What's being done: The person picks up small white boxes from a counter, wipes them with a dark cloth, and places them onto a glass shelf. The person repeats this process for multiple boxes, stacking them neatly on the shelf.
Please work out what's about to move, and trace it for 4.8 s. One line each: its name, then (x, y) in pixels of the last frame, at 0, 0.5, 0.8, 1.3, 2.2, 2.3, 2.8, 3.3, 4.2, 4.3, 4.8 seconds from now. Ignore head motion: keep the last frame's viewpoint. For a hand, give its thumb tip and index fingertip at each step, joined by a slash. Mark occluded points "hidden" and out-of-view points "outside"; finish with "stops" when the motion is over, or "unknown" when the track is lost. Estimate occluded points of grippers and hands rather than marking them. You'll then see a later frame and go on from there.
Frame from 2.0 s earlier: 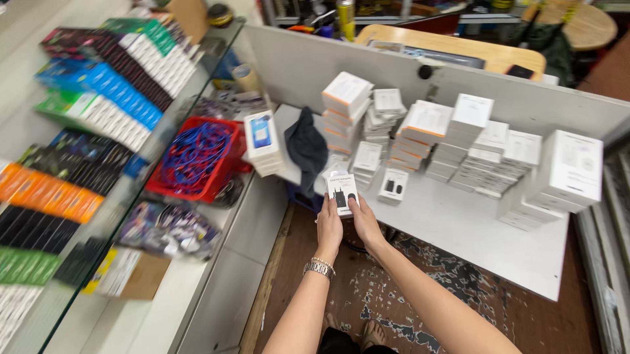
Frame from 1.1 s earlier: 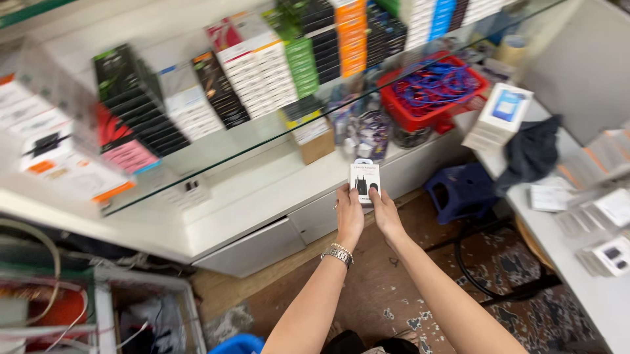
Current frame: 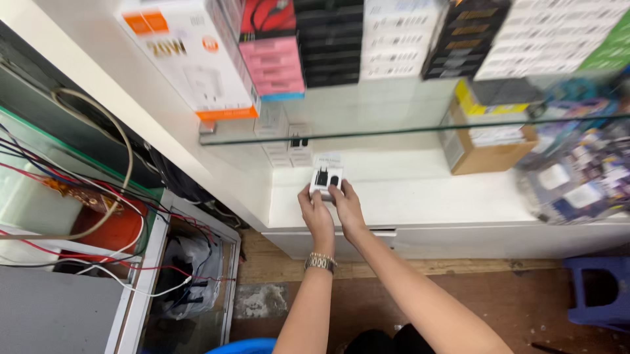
white boxes with black charger picture: (327, 178) (299, 150) (295, 140) (295, 137) (301, 123) stops
left hand: (315, 192)/(312, 184) (291, 162)/(286, 156) (288, 151)/(290, 160) (293, 146)/(297, 151) (346, 155)/(354, 160) (367, 159)/(373, 166) (575, 216)/(566, 225) outside outside outside outside
right hand: (331, 187)/(341, 179) (303, 160)/(317, 154) (302, 151)/(312, 143) (303, 141)/(311, 133) (363, 151)/(350, 151) (380, 153)/(366, 153) (576, 227)/(552, 217) outside outside outside outside

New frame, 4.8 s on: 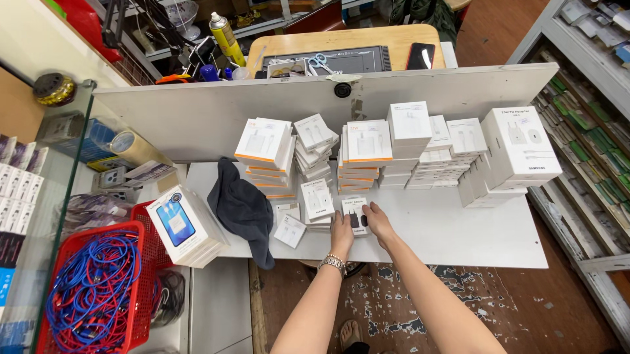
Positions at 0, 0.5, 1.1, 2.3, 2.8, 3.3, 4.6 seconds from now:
white boxes with black charger picture: (355, 215) (360, 216) (355, 239) outside outside outside outside
left hand: (346, 215)/(337, 210) (352, 218)/(346, 207) (347, 248)/(347, 237) outside outside outside outside
right hand: (364, 206)/(371, 203) (368, 213)/(367, 208) (365, 234)/(362, 224) outside outside outside outside

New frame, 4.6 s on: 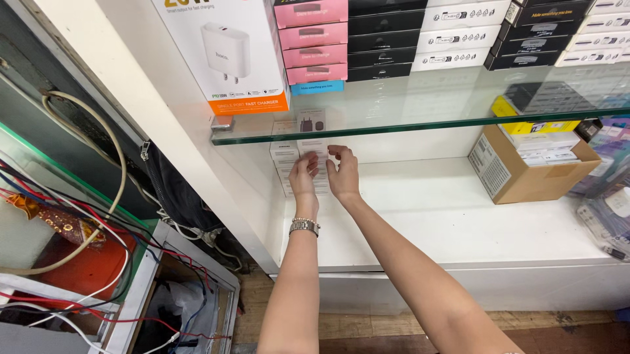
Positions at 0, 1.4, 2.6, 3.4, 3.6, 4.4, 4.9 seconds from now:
left hand: (305, 159)/(314, 153) (550, 192)/(549, 194) unknown
right hand: (328, 162)/(332, 149) (585, 210)/(573, 196) unknown

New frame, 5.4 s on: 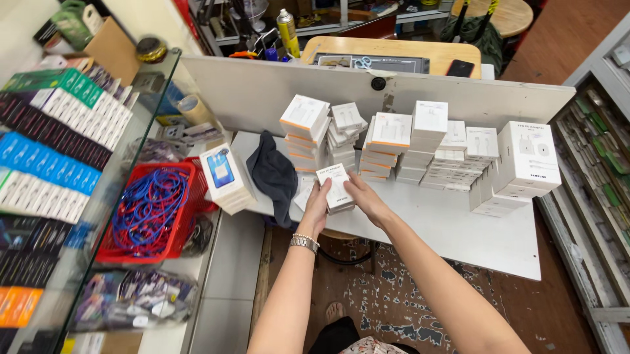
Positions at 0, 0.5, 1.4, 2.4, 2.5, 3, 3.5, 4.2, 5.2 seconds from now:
stack of small white adapter boxes: (335, 187) (310, 226) outside outside outside outside outside outside outside
left hand: (328, 180)/(328, 174) (301, 219)/(288, 216) outside outside outside outside outside outside outside
right hand: (345, 182)/(348, 170) (319, 223)/(317, 209) outside outside outside outside outside outside outside

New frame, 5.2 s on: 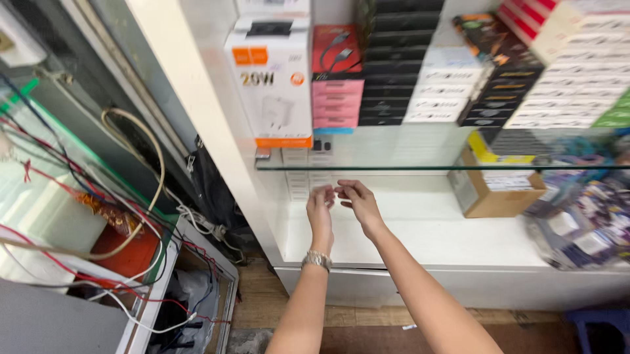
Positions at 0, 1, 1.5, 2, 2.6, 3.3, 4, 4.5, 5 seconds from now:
stack of small white adapter boxes: outside outside outside outside outside outside outside outside (536, 280)
left hand: (320, 189)/(330, 188) outside outside outside outside outside outside outside (549, 299)/(510, 284)
right hand: (349, 188)/(340, 184) outside outside outside outside outside outside outside (582, 309)/(552, 289)

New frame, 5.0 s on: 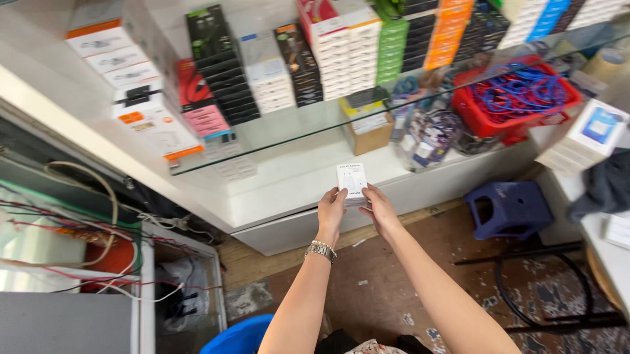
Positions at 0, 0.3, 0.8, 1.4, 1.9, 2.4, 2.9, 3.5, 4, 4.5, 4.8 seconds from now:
stack of small white adapter boxes: (351, 182) (294, 184) (239, 169) (216, 159) (211, 149) (212, 147) (212, 144) (212, 144) hidden hidden hidden
left hand: (344, 190)/(337, 189) (281, 192)/(281, 194) (231, 185)/(227, 181) (206, 165)/(203, 162) (214, 165)/(194, 159) (225, 161)/(206, 149) (232, 171)/(220, 161) (280, 163)/(280, 156) (370, 160)/(372, 153) (529, 174)/(530, 172) outside
right hand: (365, 190)/(361, 184) (303, 188)/(305, 182) (247, 177)/(251, 171) (216, 154)/(220, 146) (218, 154)/(218, 138) (214, 159)/(205, 144) (235, 167)/(227, 153) (284, 161)/(280, 150) (376, 162)/(376, 148) (546, 191)/(548, 177) outside

